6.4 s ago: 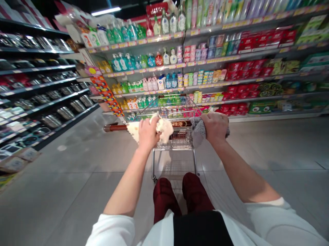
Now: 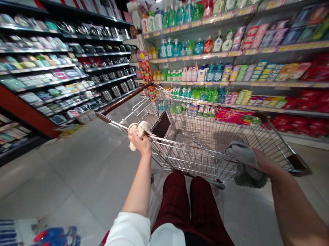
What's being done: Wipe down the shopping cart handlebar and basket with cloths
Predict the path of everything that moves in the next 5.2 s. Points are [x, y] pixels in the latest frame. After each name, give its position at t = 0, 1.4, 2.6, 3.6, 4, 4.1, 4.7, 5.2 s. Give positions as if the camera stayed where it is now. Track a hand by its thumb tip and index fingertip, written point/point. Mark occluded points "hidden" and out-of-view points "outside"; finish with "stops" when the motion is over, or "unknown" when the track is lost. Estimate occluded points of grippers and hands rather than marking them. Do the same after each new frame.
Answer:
metal shopping cart: [200, 140] [192, 130] [194, 133] [191, 130] stops
cream dotted cloth: [139, 132] [192, 150] [192, 148] [193, 149] [192, 149] [193, 149] [193, 149] [184, 147]
grey cloth: [246, 164] hidden [314, 144] [227, 161] [207, 152] [216, 154] [225, 163] [209, 159]
left hand: [142, 133]/[137, 127] [202, 156]/[194, 146] [199, 154]/[195, 148] [199, 153]/[195, 146] [197, 153]/[195, 146] [198, 154]/[195, 146] [198, 154]/[196, 146] [203, 150]/[202, 146]

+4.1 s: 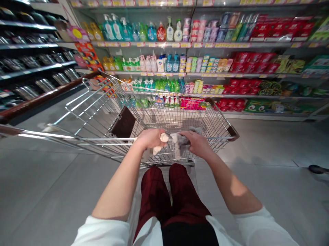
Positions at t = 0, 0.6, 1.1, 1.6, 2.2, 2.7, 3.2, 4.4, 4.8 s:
cream dotted cloth: [161, 142] [161, 142] [151, 143] [161, 141] [112, 140] [166, 140] [162, 143] [167, 152] [169, 152]
grey cloth: [182, 141] [189, 147] [176, 148] [178, 147] [177, 147] [176, 148] [175, 149] [192, 146] [202, 146]
left hand: [166, 146]/[162, 139] [166, 146]/[163, 139] [170, 141]/[169, 137] [164, 144]/[156, 137] [108, 143]/[104, 140] [167, 144]/[168, 127] [167, 144]/[161, 137] [185, 147]/[183, 144] unknown
right hand: [192, 144]/[181, 134] [195, 143]/[190, 137] [178, 146]/[176, 141] [182, 145]/[176, 140] [181, 145]/[177, 140] [179, 144]/[175, 139] [180, 145]/[176, 140] [198, 146]/[195, 138] [189, 156]/[190, 145]

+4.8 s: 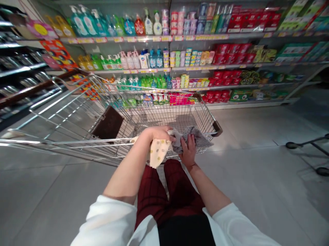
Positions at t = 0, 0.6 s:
grey cloth: [190, 139] [186, 149]
right hand: [179, 150]/[179, 139] [187, 152]/[183, 145]

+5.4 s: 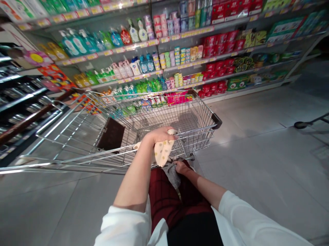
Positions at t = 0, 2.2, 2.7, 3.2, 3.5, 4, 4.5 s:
cream dotted cloth: [163, 150] [71, 169] [96, 171] [115, 166] [124, 164] [133, 155] [141, 154]
grey cloth: [173, 176] [166, 129] stops
left hand: [178, 140]/[177, 135] [94, 163]/[85, 162] [110, 165]/[101, 165] unknown
right hand: [173, 166]/[171, 167] [168, 125]/[161, 126] stops

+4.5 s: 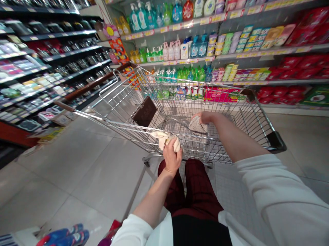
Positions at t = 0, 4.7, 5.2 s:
cream dotted cloth: [166, 140] [128, 142] [126, 139]
left hand: [178, 148]/[175, 139] [127, 141]/[123, 137] [131, 140]/[129, 137]

